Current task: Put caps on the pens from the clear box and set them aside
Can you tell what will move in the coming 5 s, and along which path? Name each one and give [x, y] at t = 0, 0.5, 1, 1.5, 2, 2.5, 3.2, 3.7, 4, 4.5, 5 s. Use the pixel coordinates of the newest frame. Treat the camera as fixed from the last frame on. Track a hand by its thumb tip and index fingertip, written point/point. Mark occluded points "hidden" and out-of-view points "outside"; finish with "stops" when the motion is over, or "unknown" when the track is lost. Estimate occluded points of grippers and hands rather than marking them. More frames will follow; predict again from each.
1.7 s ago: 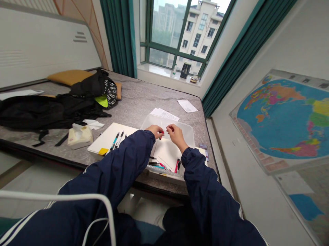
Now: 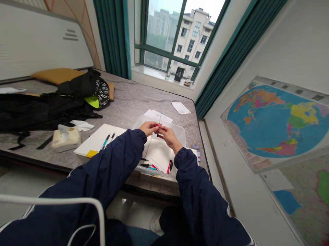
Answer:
red pen: [158, 126] [154, 125] [150, 120] [149, 121] [148, 121] [147, 121] [151, 126] [150, 129] [152, 132] stops
black pen grip section: [160, 128] [162, 125] [158, 129] [155, 132] [154, 133] [154, 132] [163, 128] [162, 129] [159, 133] stops
left hand: [160, 129]/[161, 128] [157, 126]/[156, 125] [149, 121]/[152, 120] [156, 120]/[155, 121] [156, 121]/[153, 122] [155, 122]/[153, 123] [150, 127]/[155, 125] [149, 130]/[154, 125] [149, 135]/[154, 131] [152, 135]/[154, 134] [154, 134]/[156, 133]
right hand: [158, 129]/[158, 129] [161, 129]/[162, 122] [158, 134]/[157, 128] [154, 137]/[155, 132] [153, 137]/[154, 132] [154, 137]/[153, 131] [164, 130]/[161, 126] [164, 131]/[159, 128] [160, 134]/[157, 131] [159, 132]/[158, 133] [162, 128]/[162, 130]

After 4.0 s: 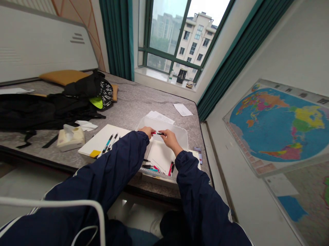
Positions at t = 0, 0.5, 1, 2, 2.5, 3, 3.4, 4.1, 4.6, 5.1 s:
red pen: [154, 133] [154, 134] [156, 133] [156, 133] [156, 133] [157, 132] [157, 132] [160, 139] [166, 134] [165, 134]
black pen grip section: [161, 134] [161, 134] [161, 133] [160, 133] [161, 133] [161, 133] [162, 132] [163, 131] [169, 130] [167, 129]
left hand: [151, 136]/[156, 132] [154, 136]/[156, 135] [156, 135]/[158, 134] [156, 135]/[157, 133] [156, 135]/[158, 133] [157, 134]/[157, 132] [159, 134]/[159, 132] [164, 134]/[162, 138] [163, 145]/[166, 138] [163, 144]/[165, 139]
right hand: [162, 136]/[159, 133] [161, 133]/[160, 134] [164, 129]/[164, 132] [163, 130]/[163, 134] [164, 129]/[164, 138] [163, 130]/[163, 136] [165, 128]/[164, 134] [166, 127]/[164, 128] [171, 126]/[170, 128] [169, 125]/[169, 127]

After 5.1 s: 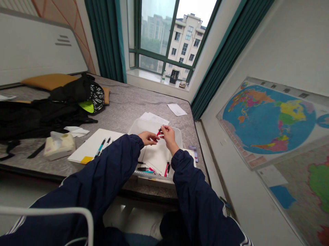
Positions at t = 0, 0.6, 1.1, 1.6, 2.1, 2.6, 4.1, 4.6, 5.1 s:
red pen: [158, 135] [151, 134] [150, 137] [149, 137] [150, 134] [148, 132] [150, 136] [153, 135] [153, 134]
black pen grip section: [160, 130] [155, 133] [154, 136] [153, 136] [153, 133] [150, 131] hidden hidden hidden
left hand: [157, 145]/[160, 140] [156, 136]/[156, 135] [155, 139]/[155, 137] [155, 139]/[154, 138] [154, 136]/[153, 136] [152, 134]/[150, 136] [153, 139]/[150, 139] [154, 137]/[154, 136] [154, 134]/[154, 136]
right hand: [162, 126]/[163, 128] [148, 167]/[149, 166] unknown

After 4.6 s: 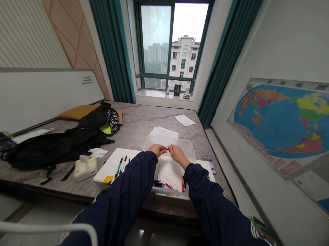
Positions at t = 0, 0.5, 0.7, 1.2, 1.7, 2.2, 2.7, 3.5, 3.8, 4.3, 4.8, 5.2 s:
red pen: [164, 149] [165, 148] [165, 148] [165, 147] [165, 148] [164, 147] [165, 147] [154, 143] [154, 143] [158, 143] [109, 147] [115, 167]
black pen grip section: hidden hidden hidden [168, 147] [168, 148] [167, 146] [163, 148] [155, 150] [157, 150] [159, 150] hidden hidden
left hand: [166, 151]/[166, 150] [166, 148]/[166, 150] [166, 148]/[166, 150] [166, 149]/[168, 147] [166, 151]/[167, 148] [166, 150]/[166, 147] [166, 149]/[166, 148] [152, 132]/[155, 141] [150, 129]/[154, 138] [156, 131]/[160, 133] [116, 149]/[116, 144] [114, 172]/[118, 169]
right hand: [169, 146]/[169, 151] [168, 147]/[169, 150] [169, 147]/[169, 149] [169, 144]/[170, 152] [170, 144]/[171, 152] [170, 144]/[171, 152] [169, 145]/[170, 149] [166, 146]/[167, 153] [166, 148]/[166, 154] [164, 170]/[165, 162] [165, 172]/[166, 162] [166, 172]/[166, 162]

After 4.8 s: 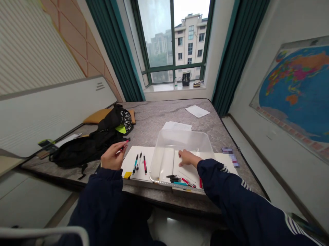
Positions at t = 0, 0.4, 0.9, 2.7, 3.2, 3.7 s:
red pen: [122, 147] [132, 164] hidden [134, 164] stops
left hand: [128, 149]/[128, 143] [132, 169]/[135, 166] [165, 147]/[167, 143] [179, 158]/[177, 158] [176, 153]/[175, 153] [173, 172]/[175, 170]
right hand: [181, 167]/[180, 157] [181, 167]/[180, 157] [177, 165]/[181, 159] [238, 168]/[234, 164] [227, 140]/[221, 139] [182, 173]/[182, 170]

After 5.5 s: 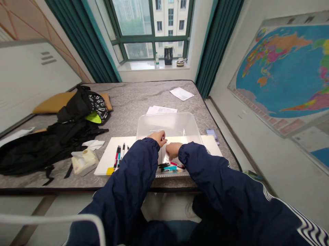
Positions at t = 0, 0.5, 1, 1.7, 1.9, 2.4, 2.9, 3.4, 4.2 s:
small dark pen part: [163, 139] [162, 140] [162, 140] [162, 140] [163, 140] [163, 135] [165, 130] [164, 130] [163, 131]
left hand: [165, 141]/[164, 139] [166, 143]/[163, 141] [165, 142]/[162, 141] [165, 142]/[163, 140] [164, 142]/[163, 140] [162, 136]/[164, 135] [165, 133]/[163, 131] stops
right hand: [171, 161]/[171, 157] [177, 161]/[172, 160] [179, 162]/[173, 161] [179, 165]/[175, 162] [180, 165]/[175, 159] [168, 145]/[167, 145] [167, 127]/[167, 126] [166, 129]/[166, 128] [174, 158]/[173, 155]

